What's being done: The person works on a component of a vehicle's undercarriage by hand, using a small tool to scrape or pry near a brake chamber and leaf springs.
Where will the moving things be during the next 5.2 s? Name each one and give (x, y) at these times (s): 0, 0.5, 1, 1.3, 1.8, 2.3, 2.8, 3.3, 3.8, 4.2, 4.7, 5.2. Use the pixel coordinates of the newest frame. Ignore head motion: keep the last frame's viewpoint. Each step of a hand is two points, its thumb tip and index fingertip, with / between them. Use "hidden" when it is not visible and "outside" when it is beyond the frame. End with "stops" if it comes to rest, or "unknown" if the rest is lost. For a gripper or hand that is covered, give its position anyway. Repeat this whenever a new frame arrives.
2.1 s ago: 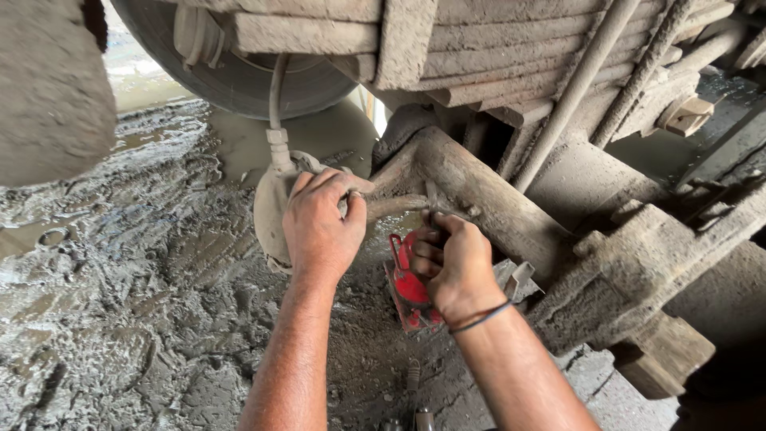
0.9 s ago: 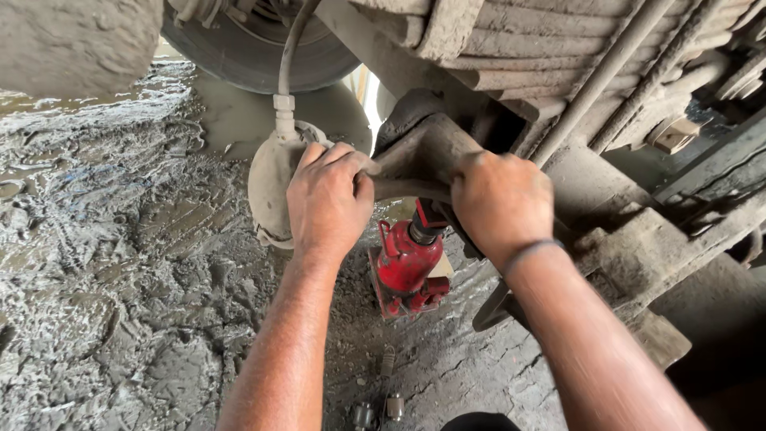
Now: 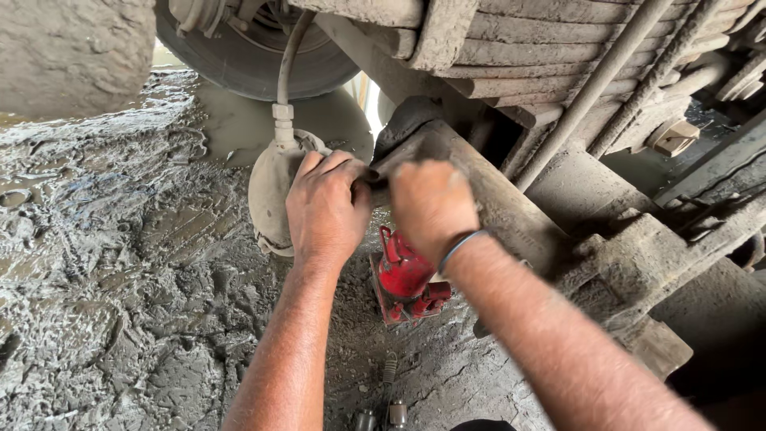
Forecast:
small flat metal scraper: hidden hidden hidden hidden hidden hidden (363, 216) (379, 195) (386, 196) (399, 192) (433, 192) (458, 202)
left hand: (361, 182)/(368, 178) (356, 178)/(365, 172) (349, 168)/(361, 159) (352, 168)/(363, 159) (343, 168)/(358, 160) (347, 167)/(361, 160) (344, 166)/(361, 160) (349, 167)/(363, 162) (348, 171)/(362, 162) (349, 171)/(362, 163) (353, 169)/(367, 161) (357, 170)/(365, 166)
right hand: (412, 184)/(419, 189) (411, 193)/(409, 187) (385, 201)/(380, 187) (387, 215)/(375, 195) (399, 203)/(393, 186) (397, 204)/(390, 191) (373, 215)/(372, 200) (380, 209)/(362, 216) (389, 202)/(372, 207) (402, 197)/(387, 193) (438, 199)/(429, 189) (460, 196)/(455, 199)

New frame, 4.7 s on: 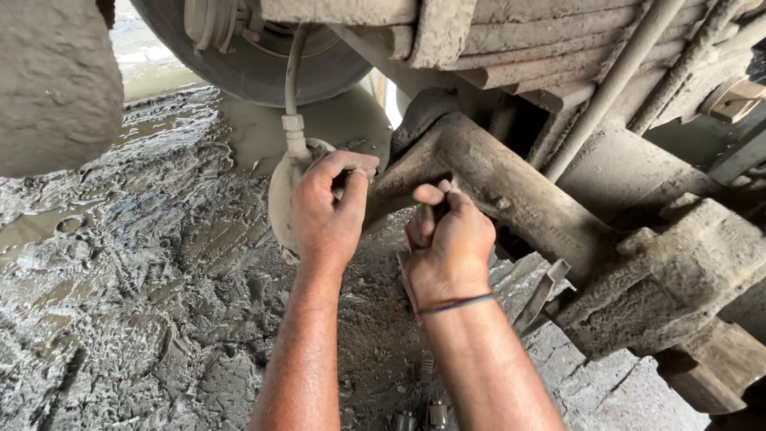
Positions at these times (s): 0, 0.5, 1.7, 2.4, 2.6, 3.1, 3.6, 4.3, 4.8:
small flat metal scraper: (452, 188) (479, 199) hidden (360, 224) (367, 220) (359, 203) (363, 201) (367, 196) (369, 212)
left hand: (361, 171)/(375, 162) (366, 172)/(375, 167) (350, 173)/(365, 163) (344, 166)/(348, 154) (329, 170)/(327, 156) (345, 199)/(329, 168) (346, 208)/(327, 179) (355, 212)/(323, 177) (355, 213)/(338, 172)
right hand: (458, 196)/(447, 186) (481, 192)/(475, 197) (382, 209)/(381, 212) (364, 241)/(359, 261) (380, 224)/(377, 205) (372, 207)/(367, 192) (371, 194)/(369, 179) (373, 209)/(368, 193) (376, 208)/(372, 197)

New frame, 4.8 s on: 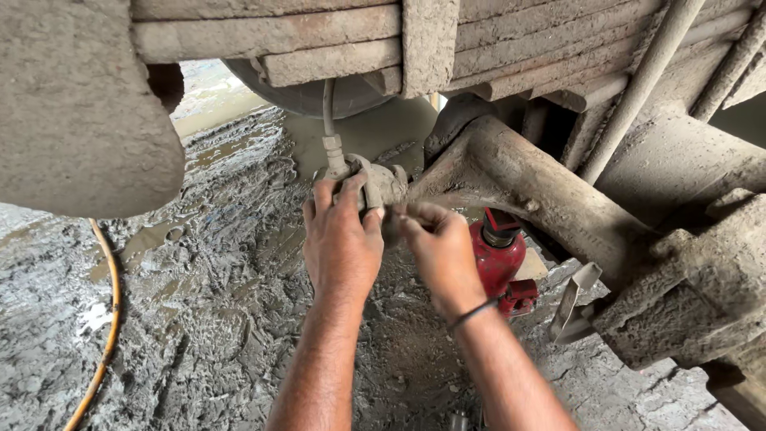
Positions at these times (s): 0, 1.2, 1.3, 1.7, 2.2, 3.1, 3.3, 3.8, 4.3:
small flat metal scraper: (396, 215) (384, 220) (383, 213) (398, 199) (384, 204) (388, 213) (378, 243) (390, 219) (382, 236)
left hand: (381, 217)/(364, 181) (371, 211)/(347, 175) (370, 214)/(348, 179) (373, 209)/(352, 170) (375, 209)/(357, 174) stops
right hand: (402, 211)/(399, 201) (387, 220)/(384, 209) (387, 215)/(383, 205) (401, 213)/(401, 198) (391, 204)/(390, 191) (389, 226)/(393, 210) (389, 238)/(396, 222) (387, 240)/(395, 227) (391, 232)/(395, 210)

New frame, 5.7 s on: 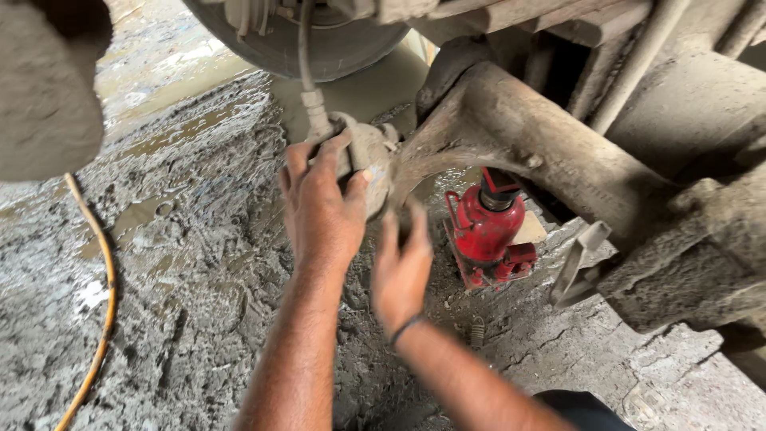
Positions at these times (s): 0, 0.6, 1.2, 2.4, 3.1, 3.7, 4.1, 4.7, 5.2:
small flat metal scraper: hidden hidden (363, 237) (389, 215) (394, 182) (389, 172) (385, 165) hidden hidden
right hand: (387, 211)/(398, 195) (381, 220)/(393, 200) (368, 237)/(378, 218) (395, 216)/(401, 200) (399, 192)/(401, 179) (395, 166)/(398, 147) (391, 170)/(388, 153) (389, 161)/(386, 143) (395, 149)/(394, 134)

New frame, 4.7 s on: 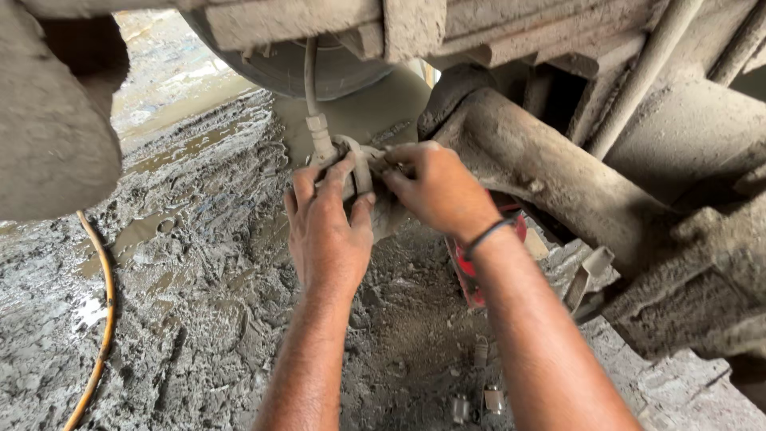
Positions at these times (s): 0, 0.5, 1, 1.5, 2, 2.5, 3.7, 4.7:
left hand: (373, 205)/(352, 164) (373, 205)/(351, 165) (372, 205)/(350, 165) (371, 204)/(353, 165) (372, 203)/(336, 172) (372, 201)/(336, 169) (376, 204)/(345, 172) (377, 202)/(344, 173)
right hand: (388, 179)/(386, 161) (395, 167)/(394, 151) (389, 175)/(389, 162) (384, 165)/(386, 145) (389, 185)/(387, 171) (398, 172)/(403, 156) (400, 174)/(408, 158) (413, 176)/(413, 162)

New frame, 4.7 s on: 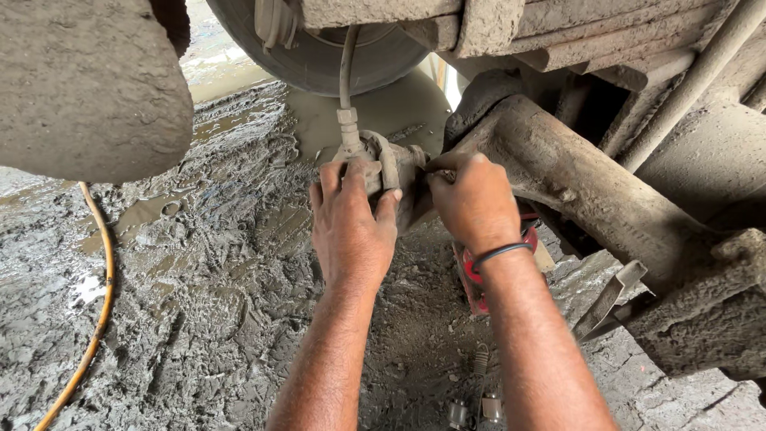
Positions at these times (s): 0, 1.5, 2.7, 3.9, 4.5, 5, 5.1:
small flat metal scraper: (425, 175) hidden (417, 217) (405, 220) (409, 211) hidden hidden
right hand: (434, 176)/(434, 162) (423, 181)/(425, 162) (419, 232)/(427, 222) (399, 235)/(398, 241) (401, 224)/(404, 231) (388, 247)/(392, 249) (393, 240)/(394, 243)

